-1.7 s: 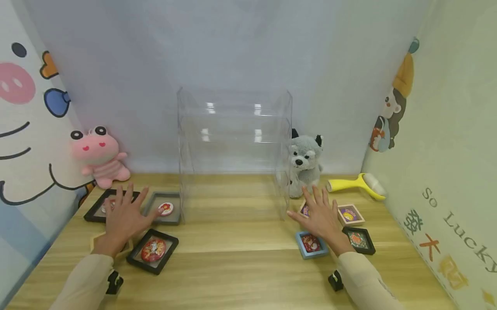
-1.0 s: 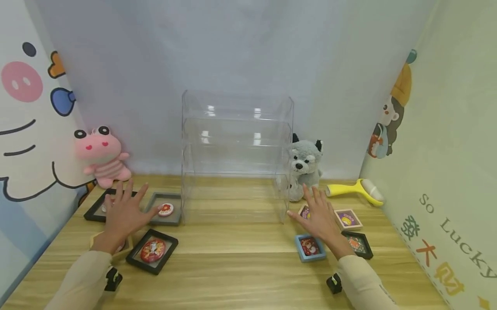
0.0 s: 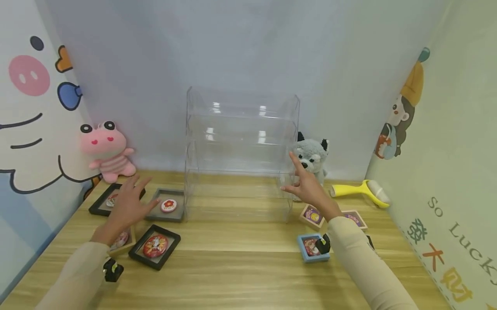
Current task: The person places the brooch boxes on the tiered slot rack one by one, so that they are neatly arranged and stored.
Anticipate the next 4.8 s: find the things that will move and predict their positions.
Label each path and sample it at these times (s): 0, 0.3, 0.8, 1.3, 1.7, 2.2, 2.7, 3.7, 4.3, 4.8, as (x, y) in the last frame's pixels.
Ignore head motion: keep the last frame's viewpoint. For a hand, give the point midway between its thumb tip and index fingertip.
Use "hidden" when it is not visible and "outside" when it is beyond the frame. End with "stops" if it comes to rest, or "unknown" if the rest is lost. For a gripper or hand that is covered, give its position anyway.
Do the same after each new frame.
gray brooch box with red flower badge: (167, 206) (167, 206) (167, 206) (167, 206) (168, 205) (168, 206) (165, 207) (157, 193) (153, 168) (156, 150)
left hand: (158, 187) (158, 187) (164, 193) (160, 192) (160, 193) (162, 193) (159, 191) (151, 180) (146, 158) (147, 139)

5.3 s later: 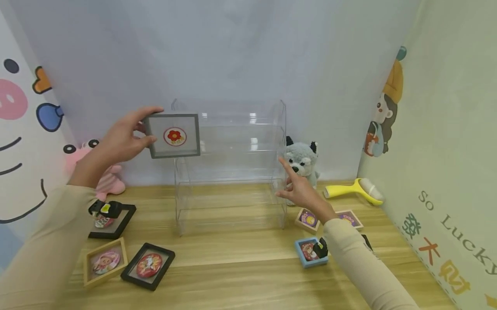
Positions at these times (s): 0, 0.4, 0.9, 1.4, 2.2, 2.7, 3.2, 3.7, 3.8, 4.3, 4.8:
gray brooch box with red flower badge: (174, 135) (190, 121) (203, 116) (207, 122) (207, 131) stops
left hand: (162, 126) (178, 112) (192, 108) (198, 112) (197, 120) (193, 118) (193, 118) (188, 117) (187, 117) (186, 118) (170, 120)

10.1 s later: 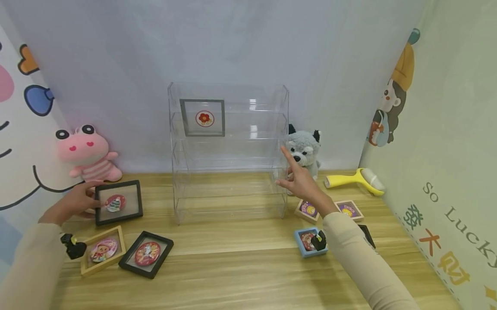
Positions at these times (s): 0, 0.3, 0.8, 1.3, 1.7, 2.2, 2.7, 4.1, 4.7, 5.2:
black brooch box with Christmas tree badge: (119, 202) (120, 202) (120, 198) (118, 189) (128, 175) (146, 160) (185, 142) (244, 112) (250, 109) (255, 111)
left hand: (109, 193) (112, 191) (116, 184) (115, 173) (122, 164) (137, 148) (173, 132) (234, 104) (241, 101) (246, 103)

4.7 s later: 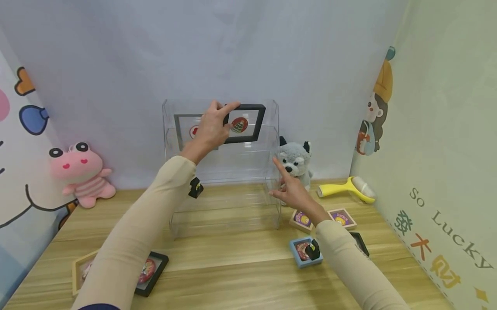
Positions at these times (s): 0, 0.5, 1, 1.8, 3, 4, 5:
black brooch box with Christmas tree badge: (241, 123) (247, 125) (252, 126) (253, 132) stops
left hand: (233, 116) (238, 117) (242, 117) (240, 122) (240, 118) (193, 168) (158, 236)

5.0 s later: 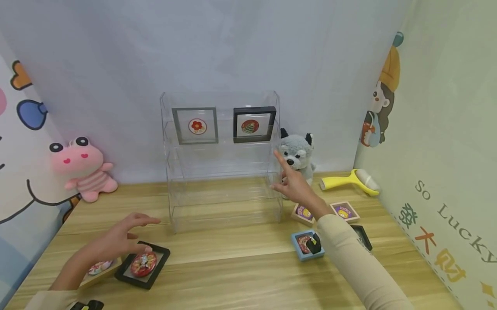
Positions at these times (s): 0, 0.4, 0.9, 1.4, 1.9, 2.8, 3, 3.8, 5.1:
black brooch box with large red and gold badge: (143, 264) (143, 264) (143, 264) (143, 265) (145, 263) (152, 263) (153, 261) (158, 254) (157, 250)
left hand: (160, 230) (154, 245) (156, 253) (153, 257) (155, 256) (162, 255) (164, 254) (167, 248) (161, 243)

